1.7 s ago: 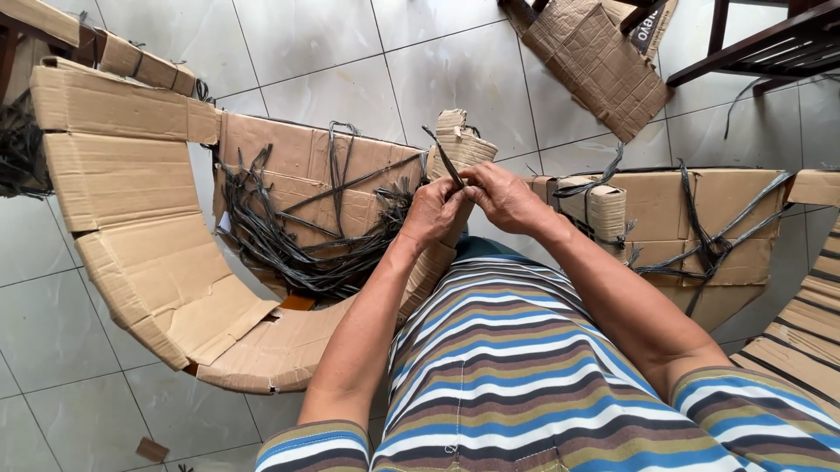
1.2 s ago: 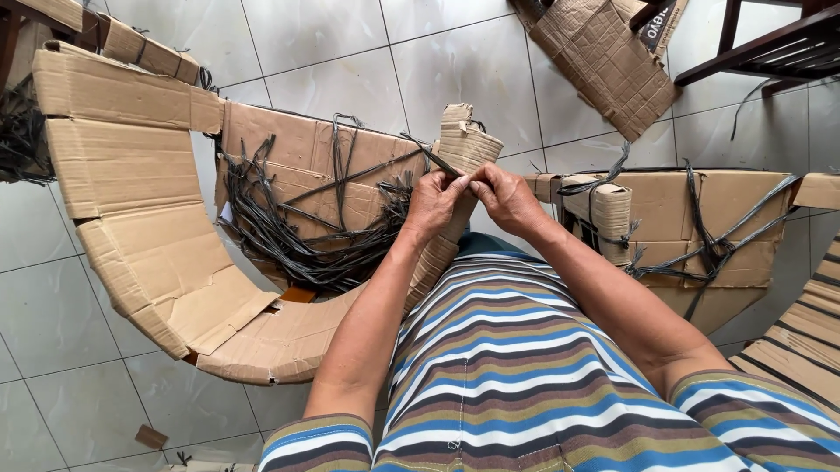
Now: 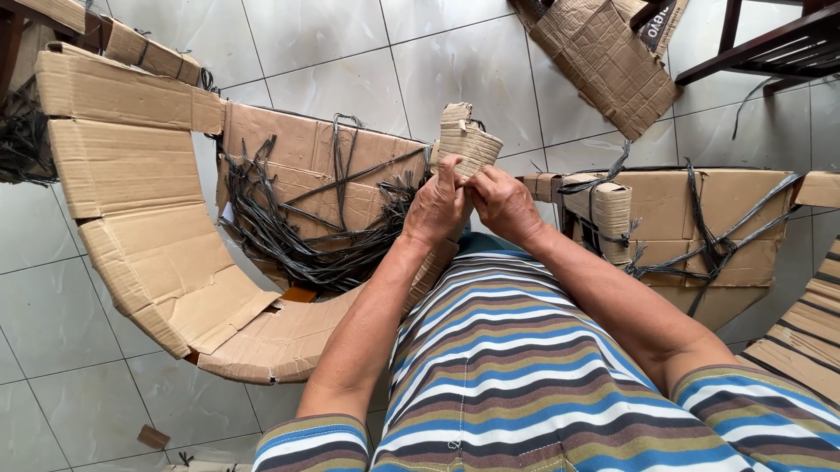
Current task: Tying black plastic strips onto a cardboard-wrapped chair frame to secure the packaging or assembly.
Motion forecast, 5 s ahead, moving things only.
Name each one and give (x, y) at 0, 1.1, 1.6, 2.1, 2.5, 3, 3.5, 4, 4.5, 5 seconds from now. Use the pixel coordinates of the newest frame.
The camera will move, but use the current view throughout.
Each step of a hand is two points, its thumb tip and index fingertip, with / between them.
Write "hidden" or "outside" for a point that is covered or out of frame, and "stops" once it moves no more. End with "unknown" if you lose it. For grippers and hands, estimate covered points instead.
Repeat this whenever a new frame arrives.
black plastic strip: hidden hidden hidden hidden hidden hidden hidden hidden (363, 231) (317, 219)
left hand: (458, 192)/(458, 159) (463, 189)/(457, 194) (452, 201)/(448, 198) (420, 279)/(410, 262) (369, 368)/(373, 362) (290, 442)/(292, 432) (236, 332)/(202, 347) (227, 343)/(196, 356) stops
right hand: (469, 188)/(470, 187) (468, 183)/(468, 185) (492, 179)/(500, 189) (510, 242)/(510, 247) (462, 258)/(460, 258) (439, 253)/(453, 249) (425, 263)/(447, 276) (344, 238)/(350, 234) (362, 239)/(366, 227) (318, 215)/(322, 215)

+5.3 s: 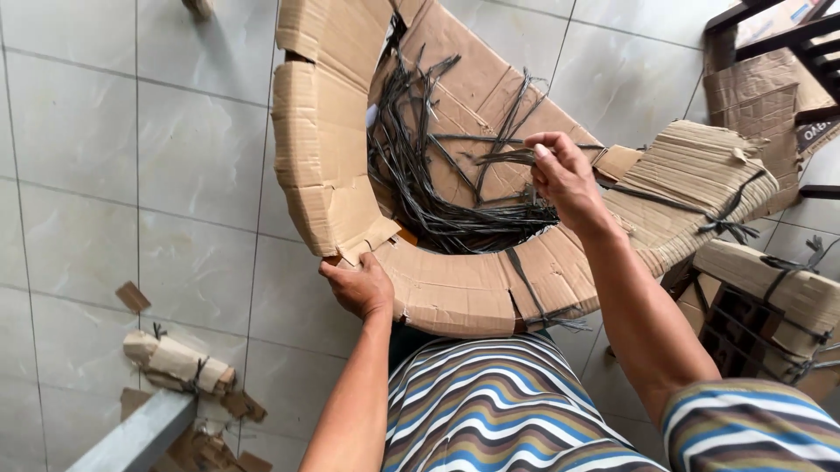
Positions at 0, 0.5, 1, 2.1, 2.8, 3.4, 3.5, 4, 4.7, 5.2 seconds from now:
black plastic strip: (514, 156) (425, 293) (365, 317) (434, 298) (164, 200) (295, 149) (300, 135) outside (341, 95) (402, 33)
left hand: (363, 260)/(324, 260) (368, 312)/(361, 293) (276, 233)/(298, 244) (305, 209)/(329, 212) (134, 154)/(142, 167) (175, 18)/(188, 39) outside/(200, 17) outside outside (322, 5)/(330, 14)
right hand: (536, 153)/(526, 146) (438, 324)/(436, 294) (437, 356)/(435, 347) (549, 326)/(563, 310) (195, 229)/(198, 227) (319, 59)/(309, 61) (340, 18)/(330, 18) outside (419, 27)/(407, 14) (392, 37)/(388, 38)

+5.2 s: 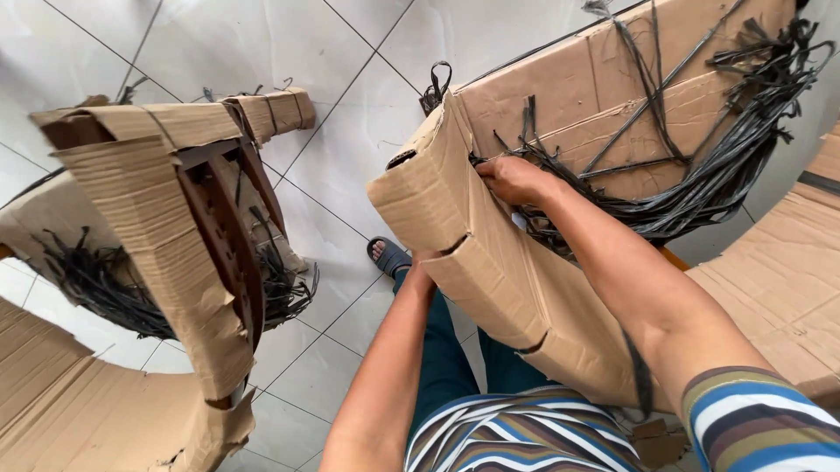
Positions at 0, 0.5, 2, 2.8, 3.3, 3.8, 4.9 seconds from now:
black plastic strip: (478, 163) (471, 158) (461, 211) (472, 339) (455, 353) (472, 337) (459, 302)
left hand: (420, 238)/(427, 231) (409, 233)/(414, 228) (417, 274)/(418, 290) (462, 347)/(470, 349) (469, 319)/(474, 319) (476, 349)/(480, 341) (467, 291)/(458, 310)
right hand: (481, 181)/(470, 178) (476, 171)/(454, 170) (452, 310)/(469, 257) (496, 328)/(481, 300) (470, 407)/(462, 388) (480, 326)/(479, 331) (496, 334)/(497, 305)

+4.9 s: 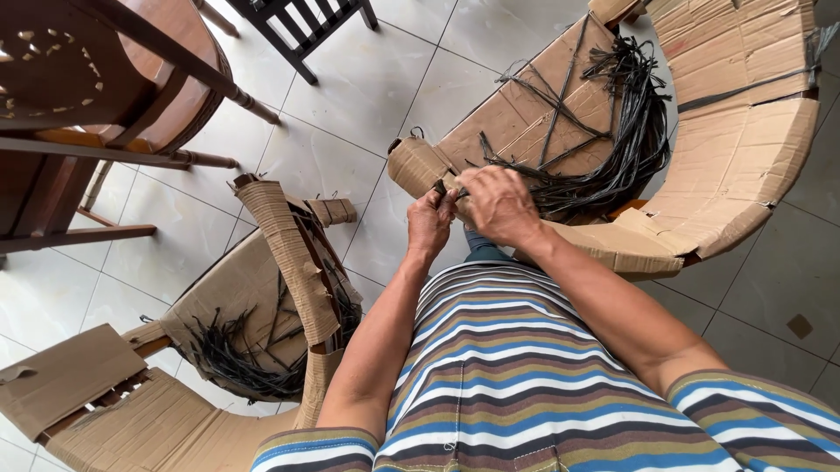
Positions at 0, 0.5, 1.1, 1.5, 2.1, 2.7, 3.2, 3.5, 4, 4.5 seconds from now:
black plastic strip: (449, 194) (444, 199) (458, 199) (440, 194) (442, 198) (447, 203) (457, 212) (450, 201) (469, 194) (455, 188)
left hand: (453, 191)/(454, 209) (443, 187)/(448, 203) (453, 193)/(452, 207) (440, 188)/(448, 204) (440, 189)/(447, 205) (427, 197)/(426, 190) (458, 215)/(447, 224) (439, 215)/(432, 231) (449, 195)/(455, 210) (457, 198)/(460, 198)
right hand: (473, 200)/(466, 183) (455, 205)/(453, 197) (473, 193)/(468, 188) (451, 209)/(446, 192) (451, 210)/(451, 203) (458, 212)/(459, 215) (454, 207)/(453, 213) (463, 189)/(469, 191) (494, 196)/(496, 201) (469, 160)/(461, 168)

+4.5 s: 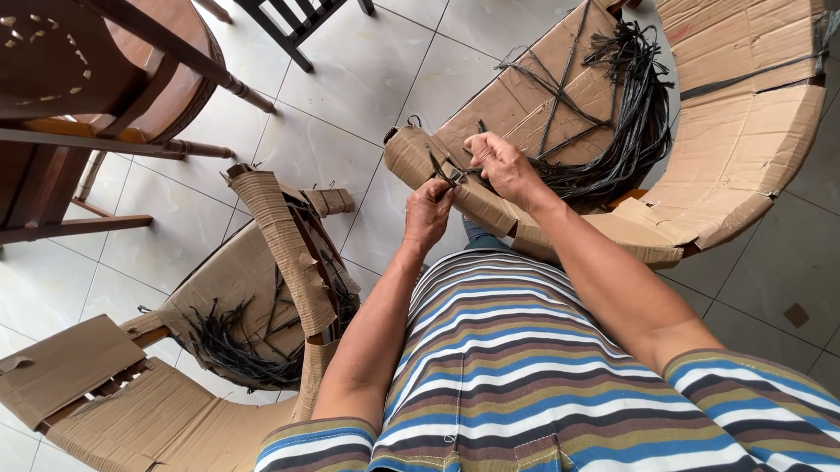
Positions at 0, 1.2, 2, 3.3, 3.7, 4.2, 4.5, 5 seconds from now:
black plastic strip: hidden hidden hidden hidden hidden hidden (551, 173) (571, 125)
left hand: (456, 188)/(459, 187) (449, 194)/(429, 168) (448, 196)/(444, 193) (476, 211)/(461, 212) (487, 188)/(468, 208) (478, 197)/(463, 216) (478, 199)/(466, 216) (477, 191)/(462, 210)
right hand: (467, 148)/(459, 156) (452, 181)/(447, 182) (451, 189)/(455, 194) (508, 237)/(516, 210) (512, 246)/(518, 208) (564, 182)/(558, 173) (554, 183)/(550, 177) (586, 148)/(573, 145)

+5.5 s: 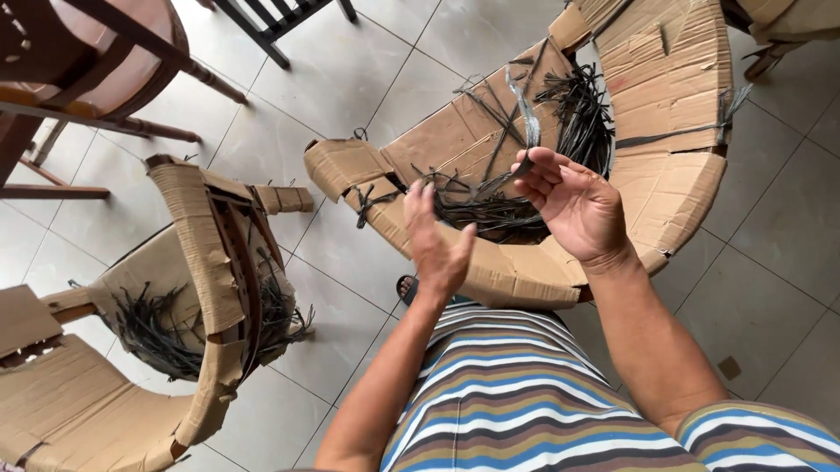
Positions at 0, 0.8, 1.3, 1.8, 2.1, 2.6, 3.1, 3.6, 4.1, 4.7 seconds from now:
black plastic strip: (530, 131) (408, 237) (409, 255) (439, 294) (429, 280) (536, 224) (503, 251) (523, 217) (478, 233) (484, 222)
left hand: (455, 223)/(416, 191) (352, 193)/(375, 207) (391, 228)/(411, 246) (431, 275)/(425, 254) (366, 254)/(382, 260) (427, 246)/(441, 246) (485, 243)/(484, 244) (450, 281)/(456, 288) (444, 283)/(448, 287) (433, 299)/(433, 309)
right hand: (561, 172)/(533, 150) (448, 285)/(435, 271) (466, 247)/(454, 214) (451, 295)/(438, 294) (470, 283)/(468, 298) (615, 181)/(625, 193) (520, 253)/(510, 253) (530, 203)/(526, 205) (479, 230)/(477, 232) (487, 213)/(491, 225)

